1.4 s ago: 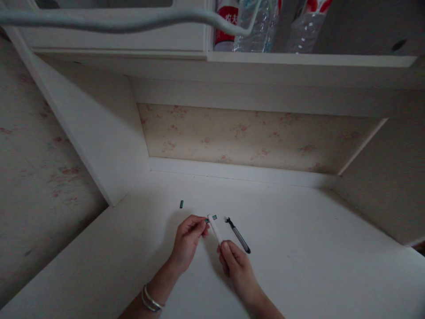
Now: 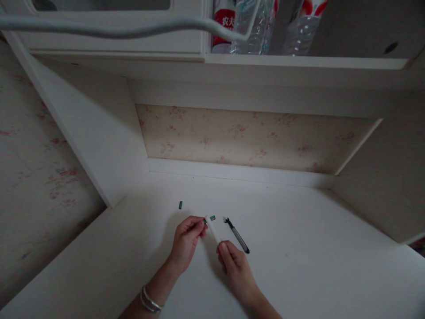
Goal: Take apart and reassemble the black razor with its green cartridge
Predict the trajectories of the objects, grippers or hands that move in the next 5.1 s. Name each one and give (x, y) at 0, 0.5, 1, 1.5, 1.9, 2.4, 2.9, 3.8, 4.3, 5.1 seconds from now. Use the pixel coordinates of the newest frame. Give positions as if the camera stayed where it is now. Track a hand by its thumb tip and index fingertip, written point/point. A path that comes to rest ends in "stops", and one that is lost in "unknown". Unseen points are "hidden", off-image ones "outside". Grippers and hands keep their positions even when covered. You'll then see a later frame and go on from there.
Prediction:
white toothbrush: (218, 241) (220, 240) (216, 244) (222, 238) (220, 239) (216, 244) (220, 240) (218, 242) (222, 238) (291, 231)
right hand: (221, 244)/(218, 259) (223, 243)/(220, 257) (219, 245)/(218, 260) (224, 241)/(222, 256) (222, 242)/(221, 257) (219, 246)/(219, 261) (222, 243)/(221, 258) (221, 244)/(220, 259) (225, 241)/(223, 254) (292, 232)/(291, 235)

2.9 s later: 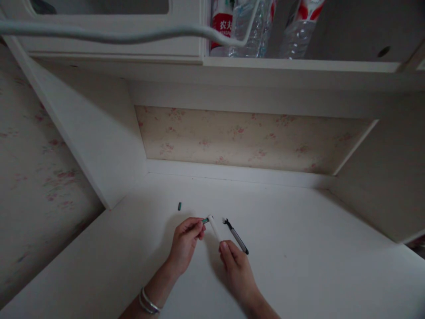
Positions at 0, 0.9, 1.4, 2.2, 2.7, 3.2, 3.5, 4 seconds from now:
white toothbrush: (220, 241) (217, 243) (222, 240) (291, 232) (294, 238) (297, 242) stops
green razor cartridge: (207, 220) (210, 220) (207, 221) (212, 223) (213, 224) (221, 233) (222, 238) (237, 232)
left hand: (203, 223)/(204, 222) (204, 224)/(204, 222) (205, 224)/(205, 222) (207, 225)/(208, 224) (207, 226)/(210, 226) (215, 233)/(217, 233) (219, 236)/(220, 238) (214, 228)/(217, 223)
right hand: (221, 245)/(220, 259) (220, 245)/(219, 261) (224, 242)/(222, 256) (292, 232)/(291, 236) (296, 234)/(294, 238) (255, 241)/(249, 229) (227, 245)/(222, 233) (243, 236)/(239, 234)

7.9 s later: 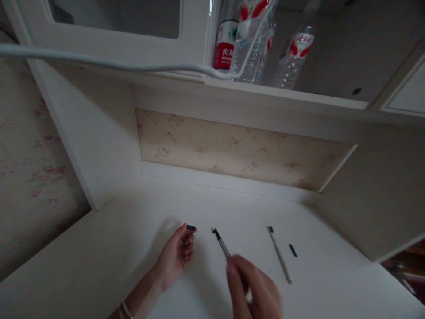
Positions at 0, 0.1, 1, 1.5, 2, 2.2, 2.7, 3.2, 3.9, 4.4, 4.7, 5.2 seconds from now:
dark green razor cartridge: (191, 228) (191, 229) (203, 223) (202, 231) (207, 236) (208, 237) (210, 239) (211, 241) (211, 240) (210, 240) (208, 244) (208, 245)
black razor handle: (224, 247) (224, 247) (216, 258) (211, 266) (215, 262) (215, 262) (216, 260) (217, 261) (218, 260) (219, 259) (222, 264) (224, 267)
left hand: (188, 226)/(195, 231) (187, 227)/(194, 232) (198, 223)/(207, 225) (197, 231)/(205, 230) (203, 241)/(210, 233) (205, 243)/(212, 234) (206, 245)/(213, 234) (207, 247)/(214, 236) (207, 245)/(214, 237) (207, 246)/(214, 236) (208, 252)/(214, 248) (209, 253)/(216, 247)

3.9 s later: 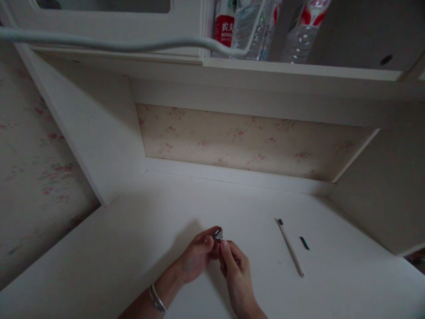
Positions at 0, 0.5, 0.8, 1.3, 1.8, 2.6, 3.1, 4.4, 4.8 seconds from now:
dark green razor cartridge: (216, 233) (215, 233) (213, 237) (214, 238) (212, 244) (213, 242) (214, 242) (214, 246) (215, 250)
black razor handle: (224, 253) (225, 253) (228, 258) (230, 261) (229, 263) (230, 261) (231, 259) (233, 262) (236, 266)
left hand: (213, 238)/(219, 230) (212, 239)/(219, 229) (214, 245)/(220, 241) (214, 247)/(222, 240) (215, 258)/(218, 244) (213, 255)/(217, 245) (213, 254)/(217, 245) (218, 264)/(218, 250) (219, 269)/(221, 255)
right hand: (223, 242)/(217, 258) (223, 239)/(219, 257) (222, 240)/(222, 261) (223, 241)/(224, 261) (221, 245)/(226, 267) (221, 246)/(225, 267) (221, 247)/(223, 268) (225, 248)/(223, 269) (225, 252)/(223, 270)

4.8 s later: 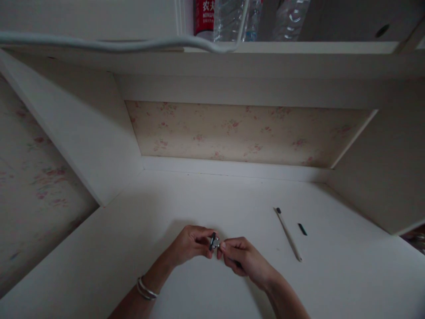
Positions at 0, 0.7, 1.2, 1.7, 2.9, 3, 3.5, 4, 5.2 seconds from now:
dark green razor cartridge: (212, 242) (212, 235) (213, 236) (213, 235) (213, 240) (213, 240) (209, 231) (212, 235) (211, 236)
left hand: (216, 260)/(218, 247) (217, 250)/(216, 235) (217, 250)/(216, 235) (211, 247)/(221, 235) (217, 257)/(220, 241) (215, 254)/(220, 239) (205, 238)/(217, 230) (207, 243)/(219, 241) (212, 252)/(217, 240)
right hand: (222, 243)/(221, 260) (220, 238)/(225, 257) (223, 237)/(229, 257) (221, 238)/(219, 257) (223, 240)/(229, 260) (223, 239)/(228, 259) (223, 236)/(227, 256) (221, 236)/(223, 257) (218, 239)/(220, 259)

